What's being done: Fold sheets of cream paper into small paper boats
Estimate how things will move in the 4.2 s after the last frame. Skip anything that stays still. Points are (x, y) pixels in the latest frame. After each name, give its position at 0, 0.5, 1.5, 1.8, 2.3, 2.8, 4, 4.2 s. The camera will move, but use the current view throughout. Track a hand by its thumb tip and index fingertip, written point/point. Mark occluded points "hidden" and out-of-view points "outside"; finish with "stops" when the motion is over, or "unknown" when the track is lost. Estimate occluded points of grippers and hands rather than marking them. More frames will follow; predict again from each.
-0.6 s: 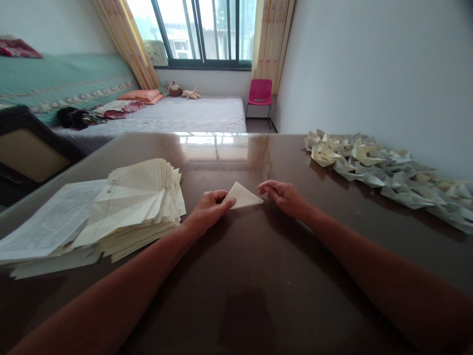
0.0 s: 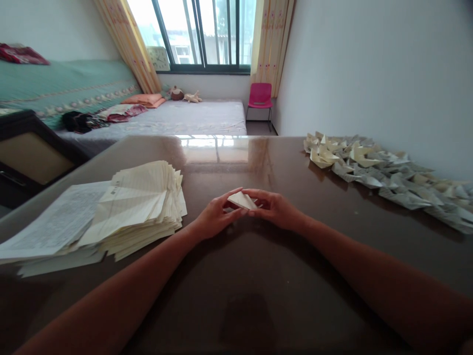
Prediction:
folded cream paper boat: (242, 201) (244, 201) (252, 218) (255, 217) (257, 217) (256, 217) (258, 219) (258, 220)
left hand: (247, 211)/(243, 188) (244, 210)/(249, 197) (244, 211)/(247, 199) (242, 218)/(246, 213) (245, 220)/(249, 220) (248, 226)/(248, 224) (253, 233)/(259, 231) (253, 231)/(258, 230)
right hand: (249, 214)/(242, 192) (250, 209)/(251, 202) (254, 209)/(257, 206) (261, 214)/(256, 207) (270, 217)/(258, 212) (271, 221)/(266, 223) (255, 211)/(246, 211) (258, 209)/(249, 208)

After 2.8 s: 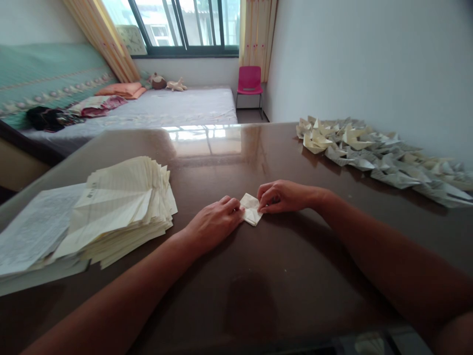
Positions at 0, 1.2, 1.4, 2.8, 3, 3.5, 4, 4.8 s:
left hand: (243, 219)/(243, 216) (248, 226)/(255, 223) (248, 224)/(253, 222) (240, 202)/(240, 199) (241, 202)/(241, 199) (240, 216)/(249, 209) (231, 219)/(237, 212) (238, 209)/(239, 202)
right hand: (266, 213)/(261, 214) (249, 203)/(240, 204) (252, 200)/(243, 201) (257, 201)/(257, 198) (256, 201)/(258, 201) (260, 206)/(247, 209) (276, 207)/(273, 212) (254, 203)/(255, 202)

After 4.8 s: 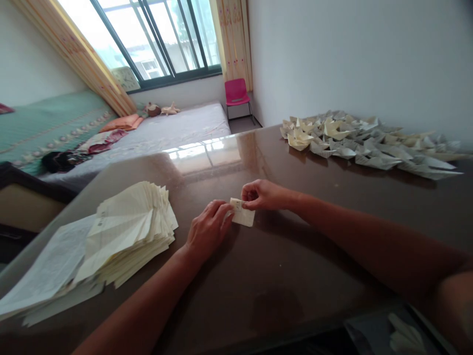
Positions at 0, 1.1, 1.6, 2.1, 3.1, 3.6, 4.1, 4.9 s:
folded cream paper boat: (242, 212) (241, 208) (240, 204) (241, 205) (239, 205) (236, 205) (234, 208) (231, 202)
left hand: (231, 215)/(232, 209) (234, 219)/(237, 216) (232, 207)/(231, 204) (233, 209)/(238, 200) (227, 221)/(234, 216) (232, 214)/(228, 209) (238, 222)/(232, 204) (231, 210)/(229, 191)
right hand: (245, 207)/(246, 206) (253, 211)/(248, 210) (245, 201)/(252, 202) (245, 201)/(255, 201) (256, 216)/(256, 219) (247, 210)/(240, 200) (245, 210)/(239, 204) (237, 202)/(231, 194)

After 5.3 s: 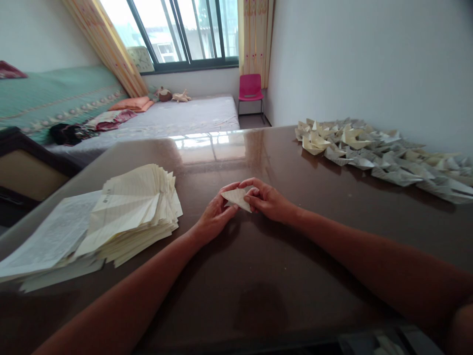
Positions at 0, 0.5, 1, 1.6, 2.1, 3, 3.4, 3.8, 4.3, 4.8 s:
folded cream paper boat: (239, 198) (239, 199) (239, 197) (238, 189) (242, 184) (247, 191) (248, 195) stops
left hand: (241, 205)/(240, 186) (238, 203)/(237, 183) (239, 199)/(240, 182) (242, 182)/(241, 179) (245, 184)/(244, 175) (243, 197)/(247, 175) (241, 197)/(245, 187) (239, 198)/(241, 194) (241, 199)/(242, 205) (241, 203)/(249, 206)
right hand: (245, 200)/(239, 190) (245, 201)/(241, 193) (241, 199)/(240, 191) (239, 190)/(240, 184) (246, 186)/(244, 180) (250, 192)/(248, 187) (251, 194)/(249, 188) (253, 196)/(250, 193) (256, 199)/(249, 200) (263, 200)/(250, 205)

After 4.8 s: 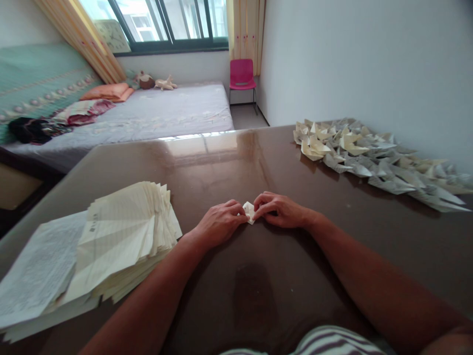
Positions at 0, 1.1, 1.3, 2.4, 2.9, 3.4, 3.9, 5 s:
folded cream paper boat: (249, 212) (251, 212) (250, 213) (250, 206) (251, 209) (248, 200) (247, 197) (252, 198)
left hand: (245, 221)/(252, 222) (243, 232)/(253, 224) (245, 233)/(254, 225) (246, 209)/(249, 206) (246, 209)/(248, 208) (235, 197)/(236, 200) (231, 196)/(231, 199) (243, 203)/(236, 208)
right hand: (266, 216)/(253, 222) (268, 211)/(253, 216) (270, 208)/(258, 216) (251, 209)/(251, 206) (253, 208)/(251, 207) (260, 199)/(262, 200) (263, 191)/(262, 190) (259, 206)/(255, 185)

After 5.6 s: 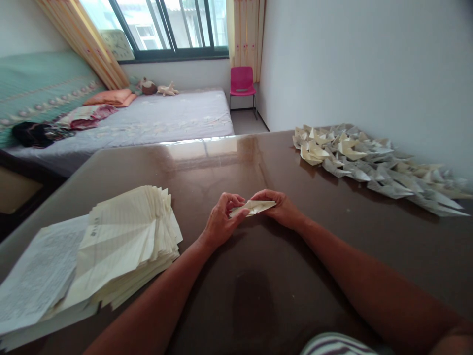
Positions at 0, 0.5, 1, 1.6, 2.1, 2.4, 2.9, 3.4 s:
left hand: (248, 211)/(241, 207) (248, 214)/(244, 217) (252, 213)/(251, 212) (253, 215)/(249, 213) (256, 214)/(244, 212) (257, 217)/(245, 214) (252, 217)/(252, 224) (248, 214)/(246, 224)
right hand: (256, 213)/(252, 203) (252, 223)/(248, 213) (259, 201)/(255, 200) (258, 210)/(252, 192) (259, 204)/(253, 185) (257, 207)/(255, 206) (256, 213)/(254, 209) (260, 208)/(257, 208)

